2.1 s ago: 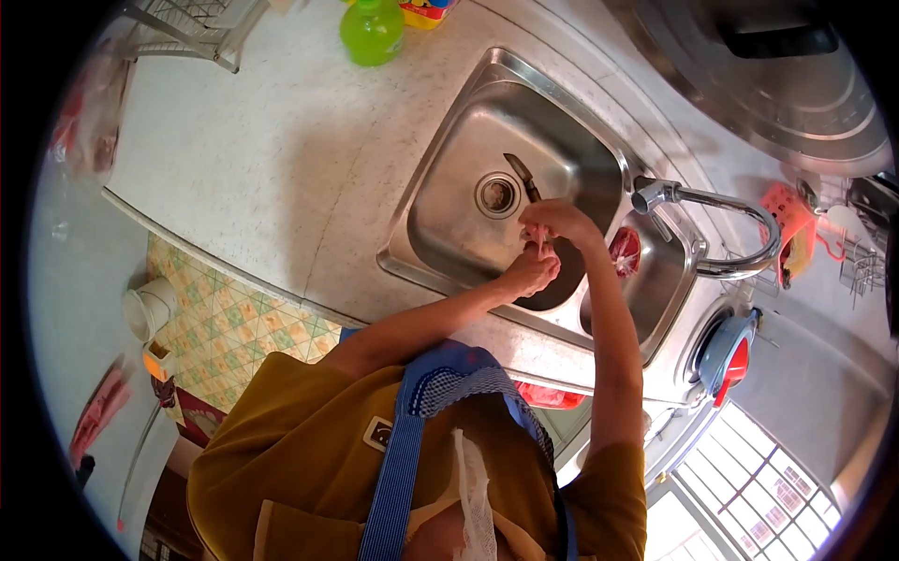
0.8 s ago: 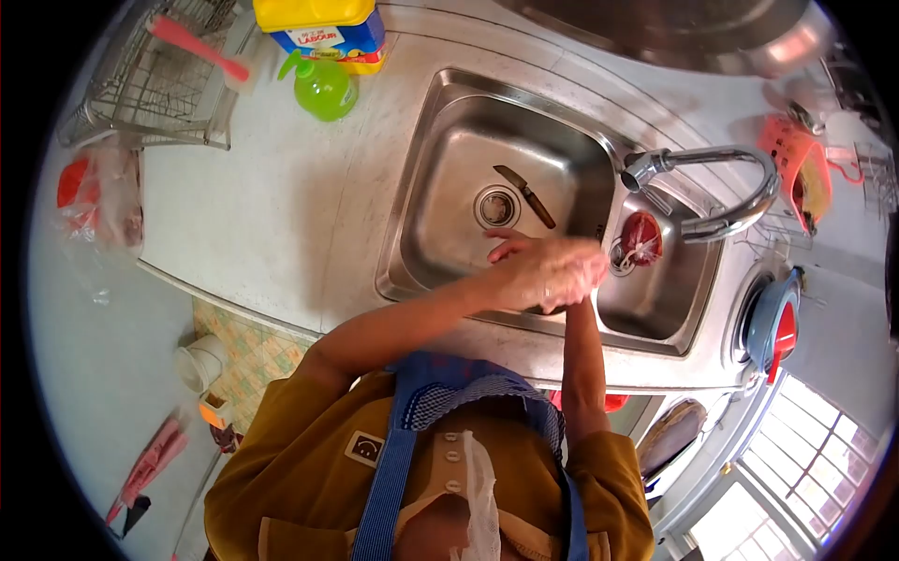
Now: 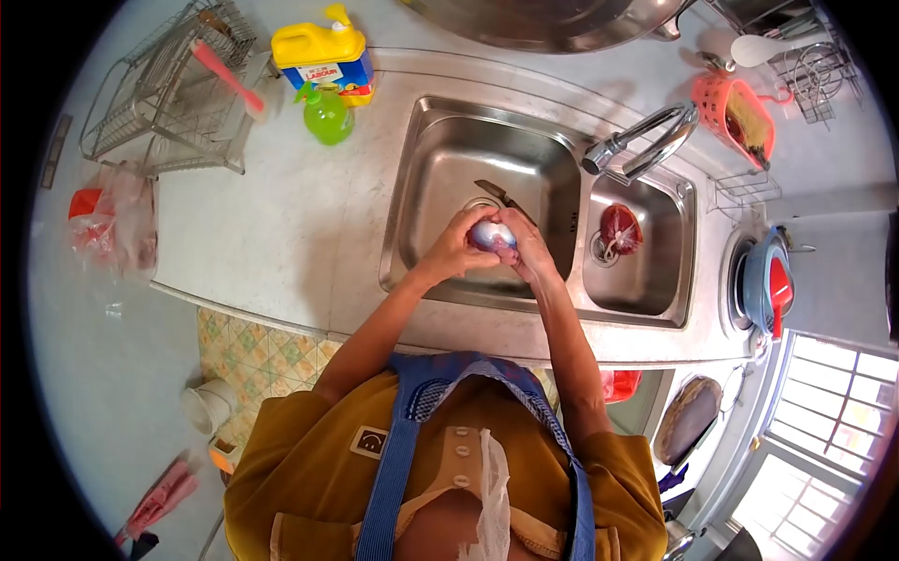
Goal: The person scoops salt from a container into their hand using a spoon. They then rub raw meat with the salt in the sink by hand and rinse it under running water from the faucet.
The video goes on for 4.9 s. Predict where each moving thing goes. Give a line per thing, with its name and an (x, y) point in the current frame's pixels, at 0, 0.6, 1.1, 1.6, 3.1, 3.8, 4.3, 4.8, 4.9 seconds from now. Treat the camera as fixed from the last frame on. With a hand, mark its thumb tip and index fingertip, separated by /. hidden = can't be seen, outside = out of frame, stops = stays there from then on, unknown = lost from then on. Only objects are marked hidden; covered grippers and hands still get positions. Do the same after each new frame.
pink raw meat piece: (490, 236) (490, 245) (486, 226) (491, 225) (519, 220) (527, 203) (513, 232) (544, 239) (539, 220)
left hand: (494, 253)/(496, 217) (480, 230)/(485, 253) (482, 220)/(492, 222) (472, 195)/(481, 199) (518, 224)/(517, 205) (512, 197)/(519, 203) (542, 196)/(543, 204) (561, 222)/(554, 212) (550, 184)/(540, 180)
right hand: (505, 212)/(496, 215) (498, 247)/(495, 213) (502, 193)/(498, 206) (505, 229)/(500, 198) (545, 187)/(527, 193) (529, 187)/(523, 182) (531, 204)/(499, 191) (549, 208)/(543, 201) (555, 202)/(550, 193)

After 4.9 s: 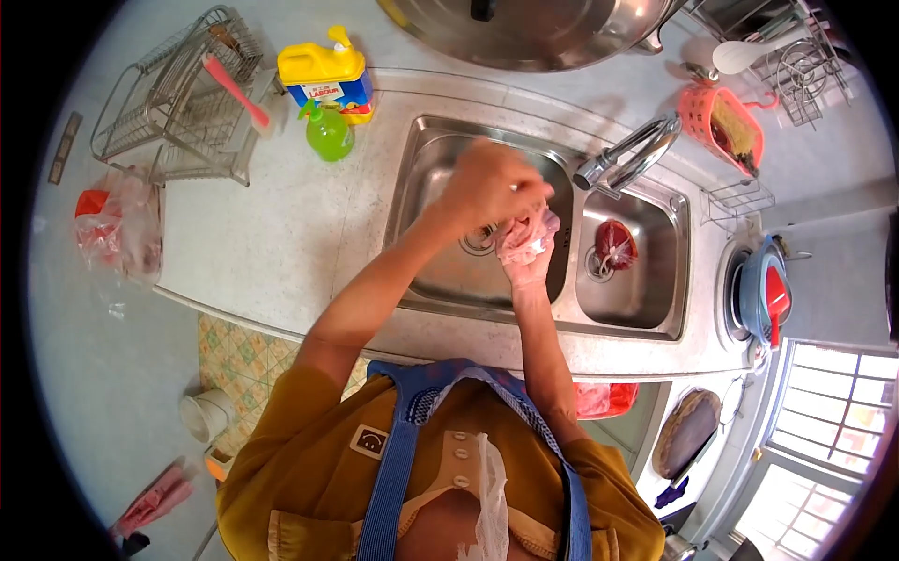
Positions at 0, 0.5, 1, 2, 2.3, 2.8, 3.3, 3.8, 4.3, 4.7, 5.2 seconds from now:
pink raw meat piece: (528, 233) (498, 199) (482, 188) (515, 193) (449, 227) (495, 199) (508, 194) (506, 193) (492, 184) (513, 227) (479, 210)
left hand: (534, 195)/(525, 193) (479, 185)/(505, 177) (467, 185)/(483, 184) (476, 174)/(500, 170) (474, 186)/(495, 187) (476, 164)/(485, 177) (529, 238)/(548, 209) (473, 169)/(498, 166) (477, 182)/(486, 185) (519, 221)/(515, 214) (481, 188)/(497, 186)
right hand: (543, 215)/(538, 206) (503, 196)/(498, 182) (469, 193)/(473, 179) (513, 186)/(504, 177) (459, 221)/(461, 204) (495, 191)/(493, 177) (547, 201)/(514, 174) (515, 190)/(511, 165) (473, 175)/(478, 170) (519, 195)/(499, 181) (470, 189)/(475, 184)

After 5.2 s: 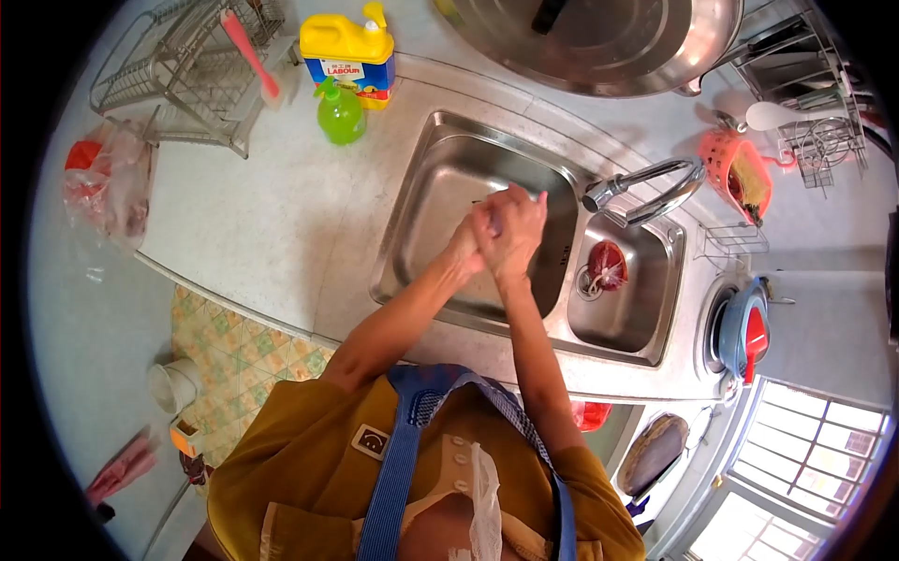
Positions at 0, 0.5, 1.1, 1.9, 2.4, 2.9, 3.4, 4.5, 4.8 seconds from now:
pink raw meat piece: (494, 224) (521, 233) (538, 223) (521, 221) (542, 229) (514, 225) (503, 222) (510, 226) (524, 210)
left hand: (498, 201)/(514, 202) (527, 230)/(525, 235) (511, 199)/(522, 186) (491, 193)/(500, 206) (539, 269)/(556, 259) (510, 197)/(531, 208) (505, 206)/(511, 206) (523, 201)/(543, 209) (519, 204)/(532, 211)
right hand: (491, 202)/(496, 198) (522, 211)/(513, 201) (551, 215)/(542, 197) (542, 204)/(535, 195) (557, 231)/(540, 211) (490, 246)/(490, 243) (515, 195)/(516, 188) (512, 220)/(515, 210) (519, 190)/(527, 189)

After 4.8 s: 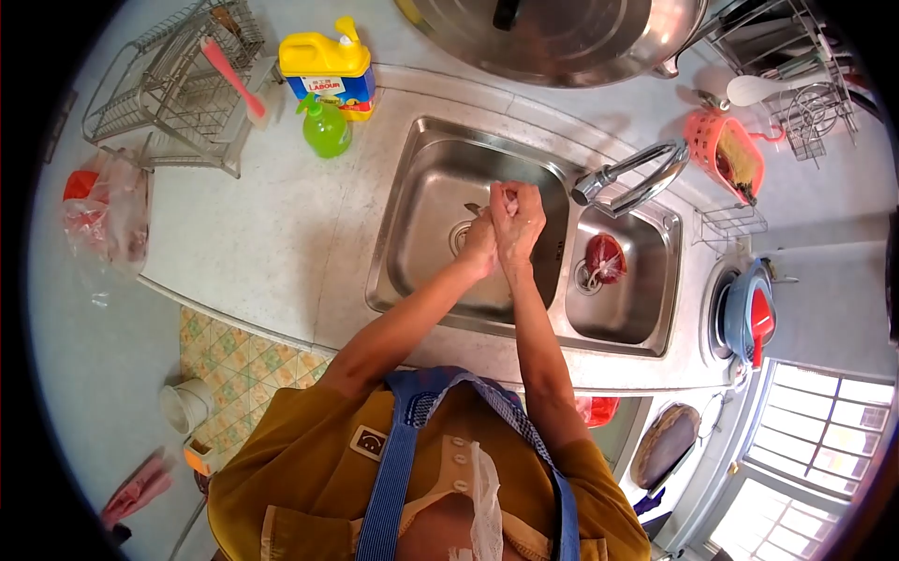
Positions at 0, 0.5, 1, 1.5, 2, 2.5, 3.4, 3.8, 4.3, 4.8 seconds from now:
pink raw meat piece: (508, 208) (498, 213) (507, 241) (539, 227) (521, 230) (485, 237) (492, 249) (492, 238) (474, 233) (477, 235)
left hand: (504, 203)/(516, 208) (491, 187)/(507, 194) (512, 209)/(526, 217) (536, 209)/(534, 210) (513, 204)/(523, 197) (498, 212)/(507, 208) (502, 211)/(509, 210) (498, 205)/(510, 209) (478, 200)/(490, 210) (482, 204)/(494, 216)
right hand: (500, 189)/(509, 187) (513, 204)/(506, 203) (525, 178)/(524, 177) (556, 214)/(538, 202) (536, 215)/(524, 204) (514, 221)/(516, 193) (514, 208)/(513, 202) (621, 213)/(624, 217) (600, 216)/(609, 222) (534, 203)/(529, 207)

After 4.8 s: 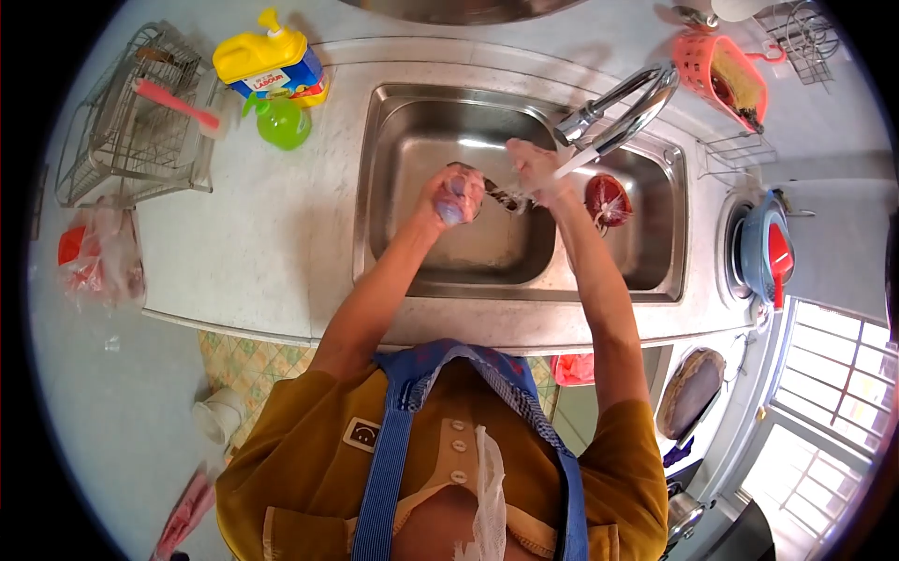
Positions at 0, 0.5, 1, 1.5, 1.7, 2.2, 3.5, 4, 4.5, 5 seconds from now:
pink raw meat piece: (454, 198) (512, 206) (520, 194) (521, 193) (530, 188) (493, 182) (516, 175) (613, 138) (485, 197) (531, 220)
left hand: (453, 164)/(469, 174) (527, 177)/(535, 196) (523, 155)/(525, 160) (512, 165)/(517, 170) (491, 179)/(518, 185) (497, 163)/(518, 164) (496, 169)/(504, 164) (481, 221)/(487, 230) (472, 165)/(494, 172) (514, 214)/(539, 172)
right hand: (511, 154)/(507, 158) (591, 156)/(594, 130) (532, 169)/(519, 160) (533, 173)/(513, 172) (529, 174)/(509, 174) (490, 188)/(508, 165) (510, 168)/(509, 155) (579, 132)/(577, 108) (485, 198)/(480, 195) (529, 235)/(520, 233)

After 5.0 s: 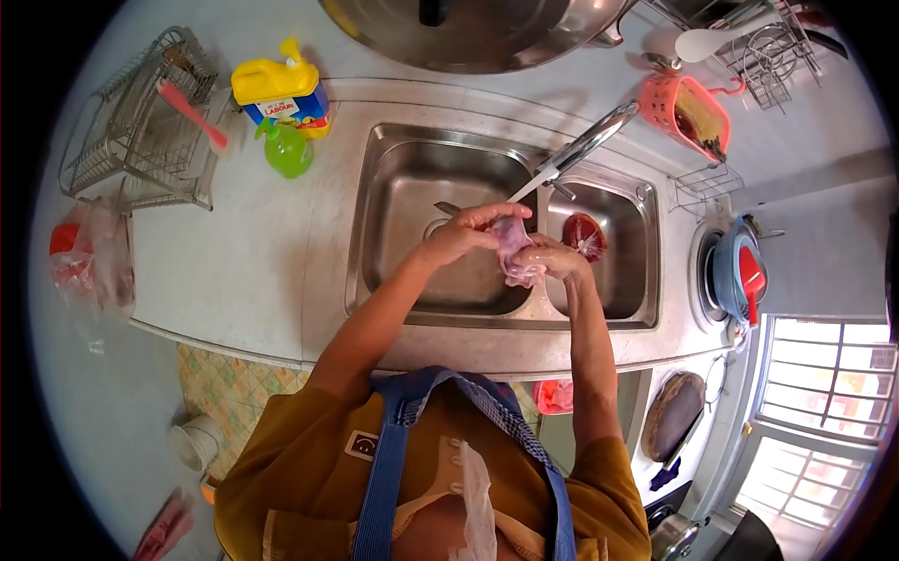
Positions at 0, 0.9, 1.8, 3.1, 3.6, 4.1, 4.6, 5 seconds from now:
pink raw meat piece: (515, 248) (506, 231) (519, 220) (509, 195) (500, 222) (520, 223) (530, 211) (510, 195)
left hand: (501, 242)/(523, 206) (513, 204)/(515, 210) (530, 216)/(536, 204) (508, 205)/(503, 168) (490, 186)/(492, 189) (518, 217)/(525, 215) (516, 174)/(522, 196) (490, 164)/(502, 182)
right hand: (513, 261)/(505, 261) (522, 194)/(500, 193) (526, 205)/(516, 195) (528, 217)/(529, 180) (515, 207)/(513, 196) (540, 195)/(526, 203) (537, 195)/(529, 193) (536, 171)/(517, 175)

